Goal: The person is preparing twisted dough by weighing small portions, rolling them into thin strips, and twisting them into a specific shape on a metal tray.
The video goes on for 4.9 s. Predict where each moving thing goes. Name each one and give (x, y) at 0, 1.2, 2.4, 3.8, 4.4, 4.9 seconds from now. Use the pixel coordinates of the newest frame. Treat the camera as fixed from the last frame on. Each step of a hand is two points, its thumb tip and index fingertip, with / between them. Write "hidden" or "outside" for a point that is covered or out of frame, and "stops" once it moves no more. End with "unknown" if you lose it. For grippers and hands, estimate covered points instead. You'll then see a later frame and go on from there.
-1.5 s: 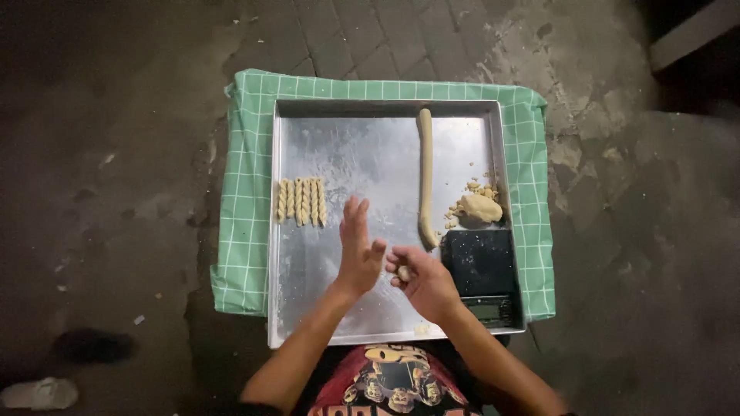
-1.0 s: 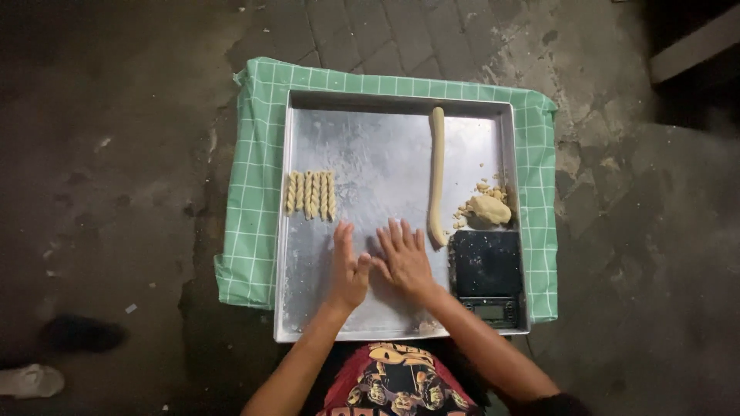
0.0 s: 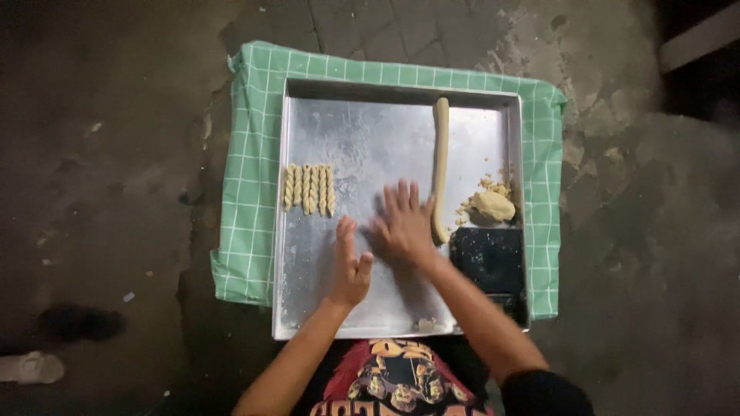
left hand: (372, 256)/(356, 222) (370, 254)/(355, 221) (371, 252)/(354, 220) (370, 252)/(354, 220) (360, 247)/(342, 217) (392, 262)/(376, 232)
right hand: (376, 220)/(387, 188) (375, 281)/(393, 241) (369, 274)/(374, 236) (375, 168)/(398, 143) (364, 177)/(386, 149) (414, 269)/(429, 225)

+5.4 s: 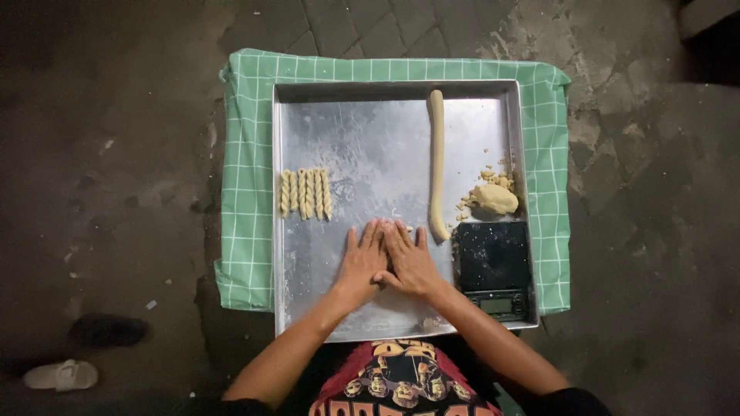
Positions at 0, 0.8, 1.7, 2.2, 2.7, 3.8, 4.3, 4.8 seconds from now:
left hand: (393, 272)/(389, 230) (401, 297)/(391, 249) (397, 285)/(384, 245) (385, 279)/(378, 234) (384, 267)/(382, 235) (389, 277)/(378, 238) (387, 273)/(374, 228) (378, 285)/(371, 243)
right hand: (374, 278)/(385, 228) (375, 304)/(389, 248) (378, 290)/(389, 243) (375, 279)/(390, 232) (373, 273)/(388, 231) (362, 293)/(373, 239) (364, 273)/(375, 225) (367, 296)/(378, 246)

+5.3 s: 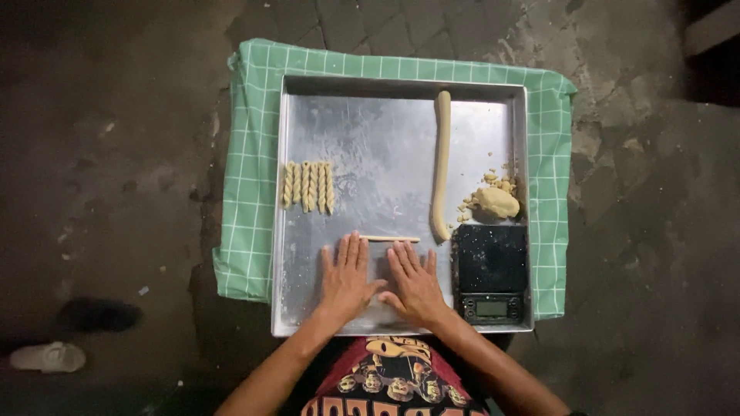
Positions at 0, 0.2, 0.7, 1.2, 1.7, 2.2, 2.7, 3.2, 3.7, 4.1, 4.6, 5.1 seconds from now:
left hand: (383, 285)/(365, 242) (391, 289)/(380, 247) (392, 265)/(379, 225) (375, 258)/(374, 220) (406, 287)/(394, 246) (398, 282)/(392, 239) (400, 297)/(385, 252) (382, 273)/(374, 235) (378, 276)/(372, 241) (374, 282)/(369, 239) (385, 278)/(380, 238) (390, 275)/(375, 226)
right hand: (379, 297)/(390, 252) (371, 293)/(385, 247) (371, 265)/(386, 224) (372, 261)/(384, 221) (386, 290)/(400, 246) (389, 289)/(402, 244) (388, 306)/(401, 257) (355, 290)/(365, 239) (360, 290)/(373, 241) (365, 286)/(375, 241) (380, 277)/(398, 235) (381, 275)/(398, 233)

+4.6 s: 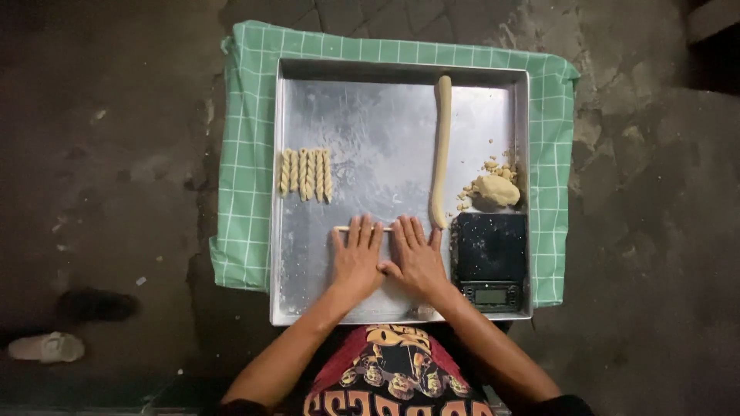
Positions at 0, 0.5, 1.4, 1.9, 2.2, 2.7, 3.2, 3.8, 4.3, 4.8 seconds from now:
left hand: (384, 265)/(379, 225) (389, 262)/(374, 214) (385, 276)/(364, 235) (381, 270)/(359, 231) (369, 278)/(362, 237) (371, 283)/(355, 230) (365, 271)/(353, 230) (380, 276)/(365, 233) (389, 265)/(367, 224) (356, 239)/(349, 217)
right hand: (379, 264)/(396, 223) (380, 262)/(397, 220) (390, 285)/(403, 240) (387, 285)/(400, 240) (343, 290)/(353, 234) (350, 283)/(359, 233) (358, 285)/(367, 238) (370, 287)/(380, 241) (391, 269)/(407, 229) (409, 236)/(410, 220)

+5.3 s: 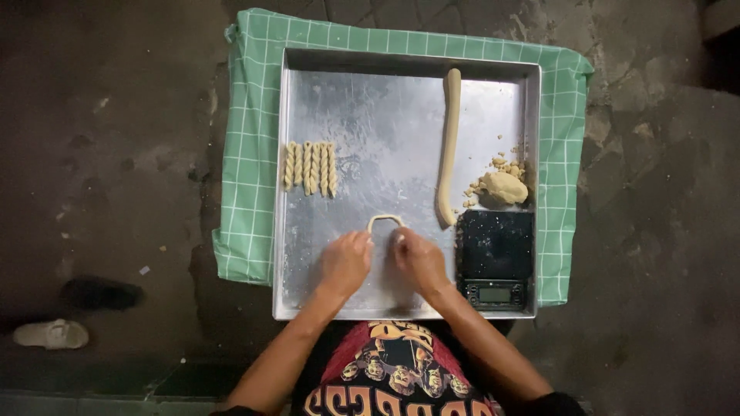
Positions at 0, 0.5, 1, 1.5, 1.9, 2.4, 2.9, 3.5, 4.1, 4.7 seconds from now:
small dough strip: (385, 216) (384, 218) (381, 224) (382, 225) (381, 226) (381, 227) (382, 229) (384, 232) stops
right hand: (397, 245)/(398, 241) (396, 248)/(392, 235) (391, 213)/(390, 197) (392, 213)/(379, 206) (394, 214)/(382, 212) (386, 216)/(385, 211) (391, 214)/(391, 213) (391, 218)/(393, 217) (396, 221)/(397, 217) (403, 230)/(405, 228)

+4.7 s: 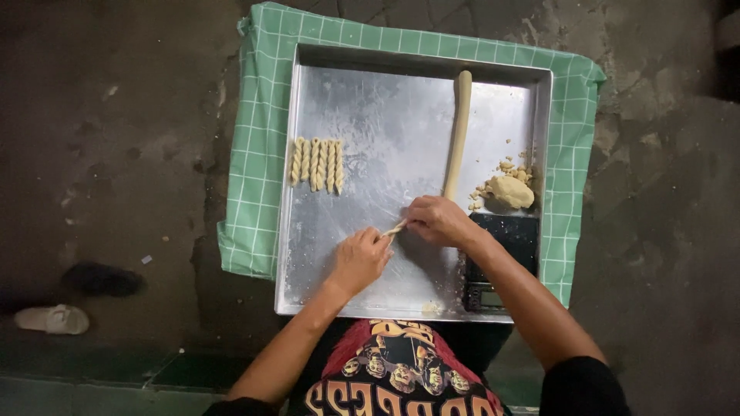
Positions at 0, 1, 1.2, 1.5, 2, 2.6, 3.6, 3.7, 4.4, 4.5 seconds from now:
small dough strip: (395, 229) (396, 234) (396, 233) (395, 235) (397, 238) (398, 242) (402, 248) stops
right hand: (409, 227)/(411, 225) (413, 232)/(417, 228) (415, 233)/(416, 230) (417, 235)/(419, 234) (415, 241)/(417, 239) (417, 245)/(417, 241) (420, 252)/(419, 250) stops

